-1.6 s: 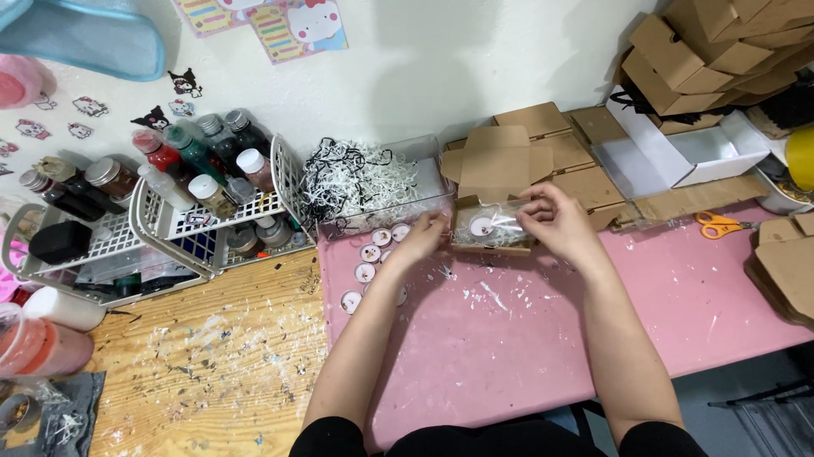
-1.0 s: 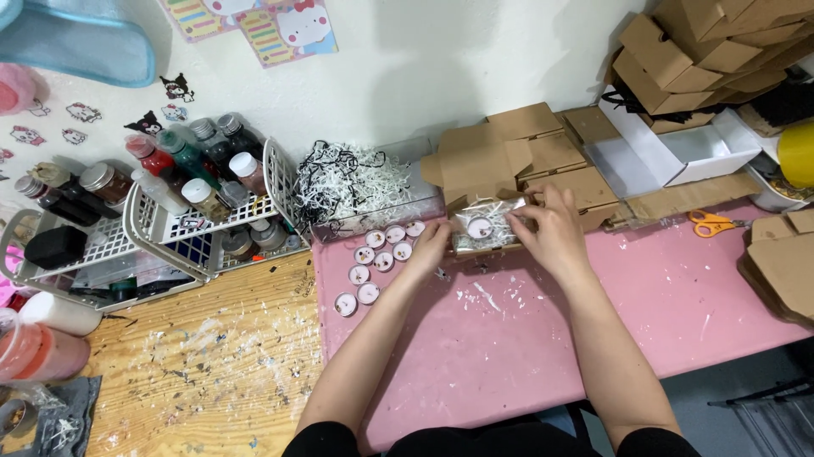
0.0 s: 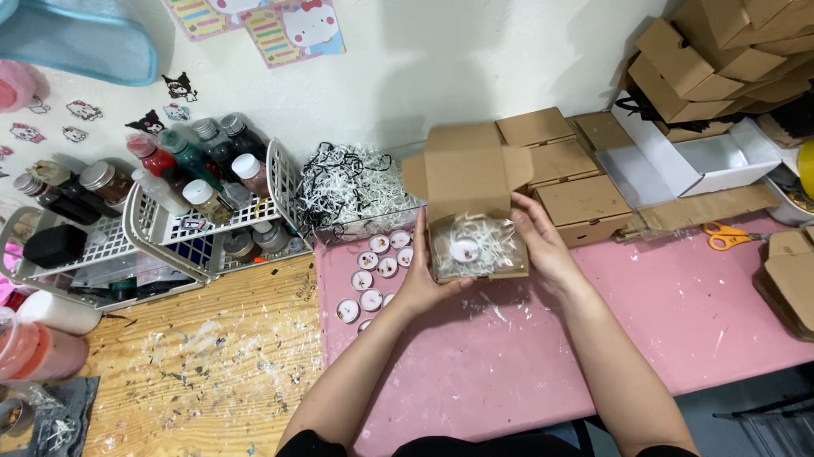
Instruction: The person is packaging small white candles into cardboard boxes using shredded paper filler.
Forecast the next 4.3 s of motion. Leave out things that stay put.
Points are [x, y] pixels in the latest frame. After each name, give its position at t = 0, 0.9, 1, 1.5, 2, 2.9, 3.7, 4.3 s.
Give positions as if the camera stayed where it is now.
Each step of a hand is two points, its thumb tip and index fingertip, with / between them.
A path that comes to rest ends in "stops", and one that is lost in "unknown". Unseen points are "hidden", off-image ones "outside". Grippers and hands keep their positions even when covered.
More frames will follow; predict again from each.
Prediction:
left hand: [473, 285]/[417, 209] [465, 271]/[426, 223] [459, 269]/[401, 220] [463, 271]/[423, 213] [452, 264]/[421, 222] [446, 248]/[427, 212] [485, 250]/[441, 209] [471, 242]/[434, 205]
right hand: [514, 216]/[511, 195] [518, 218]/[512, 208] [521, 220]/[519, 197] [525, 214]/[509, 202] [526, 234]/[506, 212] [490, 245]/[481, 232] [509, 232]/[518, 197] [513, 271]/[501, 223]

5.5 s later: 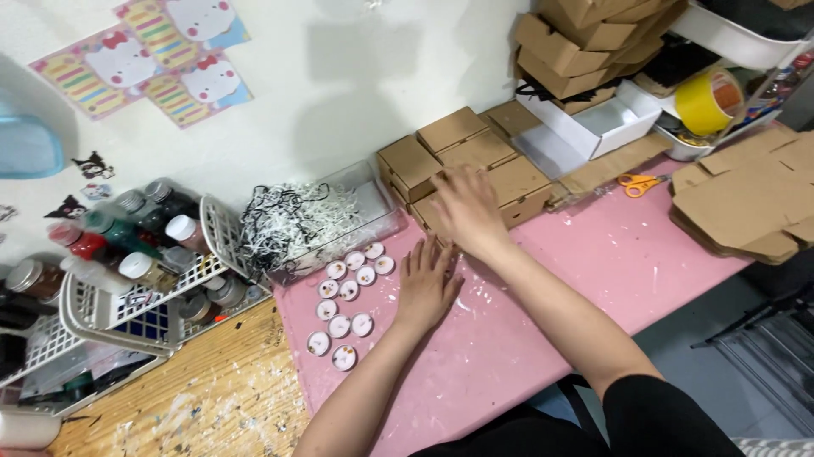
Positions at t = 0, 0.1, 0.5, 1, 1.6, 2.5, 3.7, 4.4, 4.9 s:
fold-up brown cardboard box: [750, 193] [750, 193] [793, 183] outside [550, 188] [427, 215] [440, 218] [441, 233] [438, 231]
left hand: [460, 280]/[447, 247] [464, 276]/[447, 238] [581, 269]/[579, 262] [649, 210]/[674, 217] [452, 238]/[462, 237] [436, 274]/[438, 269] [399, 289]/[377, 229] [427, 276]/[400, 227] [443, 346]/[419, 250]
right hand: [435, 205]/[436, 175] [499, 199]/[501, 174] [688, 220]/[701, 204] [685, 211]/[689, 208] [612, 238]/[629, 223] [488, 226]/[511, 208] [492, 231]/[492, 180] [498, 248]/[479, 194] [475, 245]/[484, 191]

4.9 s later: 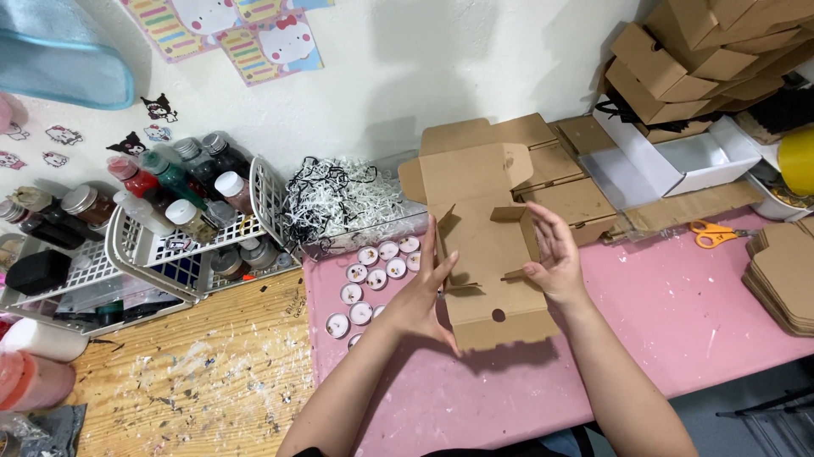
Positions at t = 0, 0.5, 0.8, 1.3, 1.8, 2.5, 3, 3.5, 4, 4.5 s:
fold-up brown cardboard box: [483, 244] [465, 229] [479, 230] [477, 239] [483, 259] [487, 241] [470, 236] [470, 244] stops
left hand: [459, 359]/[455, 256] [439, 272]/[401, 224] [462, 277]/[420, 224] [450, 277]/[418, 238] [458, 278]/[445, 250] [480, 291]/[458, 244] [466, 295]/[420, 219] [467, 294]/[428, 227] [466, 280]/[430, 229] [473, 283]/[433, 226]
right hand: [516, 263]/[536, 207] [492, 266]/[517, 210] [502, 256]/[528, 221] [501, 262]/[522, 235] [498, 266]/[496, 251] [507, 254]/[514, 234] [487, 294]/[514, 208] [487, 292]/[506, 222] [492, 269]/[520, 224] [499, 264]/[520, 225]

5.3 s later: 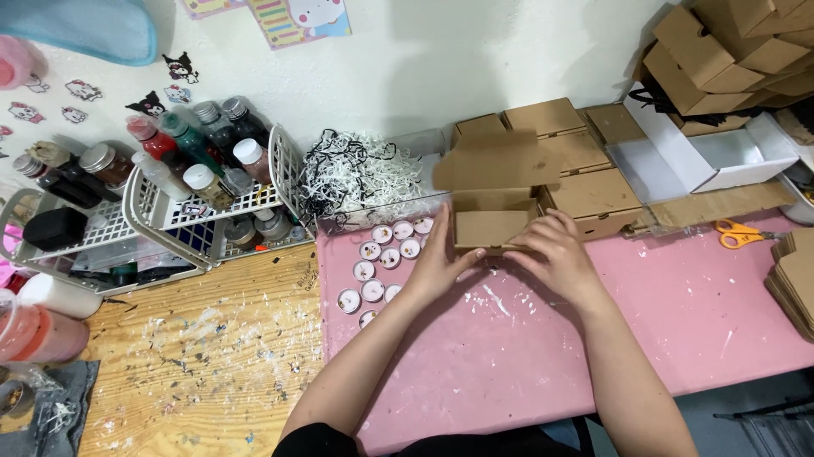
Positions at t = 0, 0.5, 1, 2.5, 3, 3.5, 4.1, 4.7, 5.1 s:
tuft of white shredded paper: hidden hidden hidden [446, 109] [522, 214] [510, 225] stops
left hand: [484, 254]/[444, 201] [478, 254]/[458, 210] [479, 258]/[451, 209] [375, 188]/[373, 175] [470, 217]/[468, 189] [497, 232]/[504, 211] [417, 188]/[429, 178] [394, 190]/[391, 176] [369, 173]/[369, 175]
right hand: [509, 258]/[512, 244] [505, 258]/[515, 243] [495, 263]/[504, 236] [490, 80]/[483, 71] [534, 197]/[522, 186] [535, 224]/[529, 216] [521, 220]/[520, 209] [399, 175]/[396, 169] [478, 103]/[470, 100]

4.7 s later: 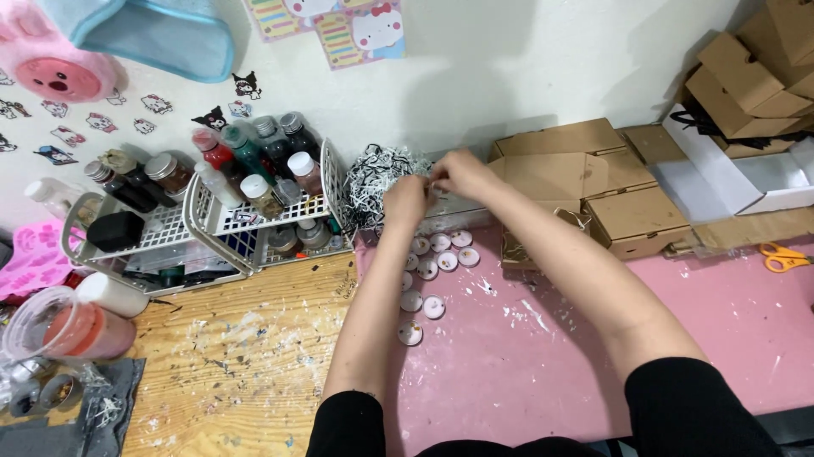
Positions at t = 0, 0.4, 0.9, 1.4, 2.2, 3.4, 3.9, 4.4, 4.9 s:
strands of white shredded paper: hidden [489, 136] [624, 207] [546, 231] [561, 239] stops
left hand: [431, 201]/[429, 188] [404, 184]/[404, 185] [456, 192]/[459, 162] [521, 223]/[522, 213] [529, 254]/[545, 239] [552, 253]/[548, 246] [618, 274]/[614, 242] [612, 262]/[605, 233] [533, 220]/[545, 198]
right hand: [436, 187]/[434, 181] [528, 120]/[520, 117] [657, 195]/[640, 182] [555, 223]/[551, 217] [587, 228]/[586, 220] [674, 211]/[684, 205] [679, 200]/[686, 201] [689, 195]/[693, 187] [705, 190]/[707, 181]

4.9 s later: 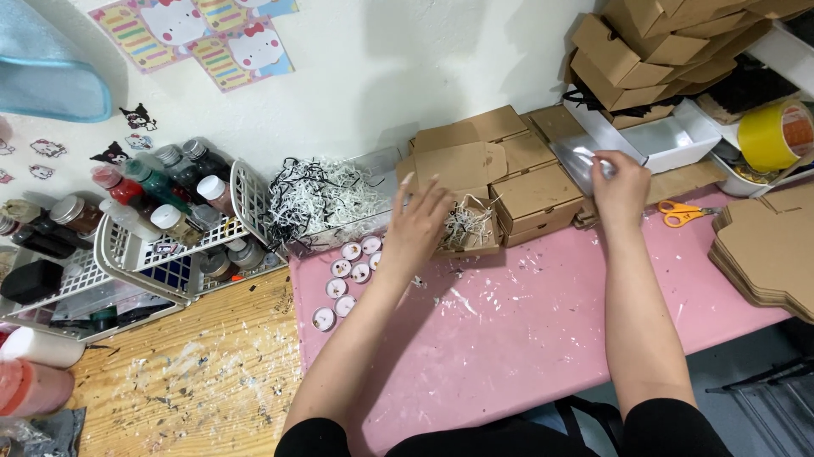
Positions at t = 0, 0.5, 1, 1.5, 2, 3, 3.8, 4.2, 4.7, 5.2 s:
clear plastic bag: [579, 163] [557, 146] [451, 235] [445, 232] [435, 240] [426, 258] [358, 227] [375, 234] [411, 294] [401, 302]
small white tealight candle: [363, 311] [363, 311] [363, 311] [363, 311] [363, 311] [363, 311] [365, 314] [398, 259] [416, 244] [421, 262]
left hand: [440, 213]/[447, 191] [471, 224]/[457, 180] [437, 225]/[439, 222] [433, 231]/[432, 228] [422, 241]/[421, 234] [418, 259]/[409, 247] [351, 224]/[343, 218] [365, 240]/[361, 232] [407, 278]/[409, 267] [409, 274]/[414, 265]
right hand: [595, 161]/[595, 153] [564, 167]/[571, 159] [473, 236]/[470, 205] [462, 232]/[454, 217] [448, 233]/[439, 230] [436, 246]/[424, 238] [370, 333]/[360, 294] [407, 289]/[387, 233] [434, 258]/[410, 221] [447, 264]/[424, 239]

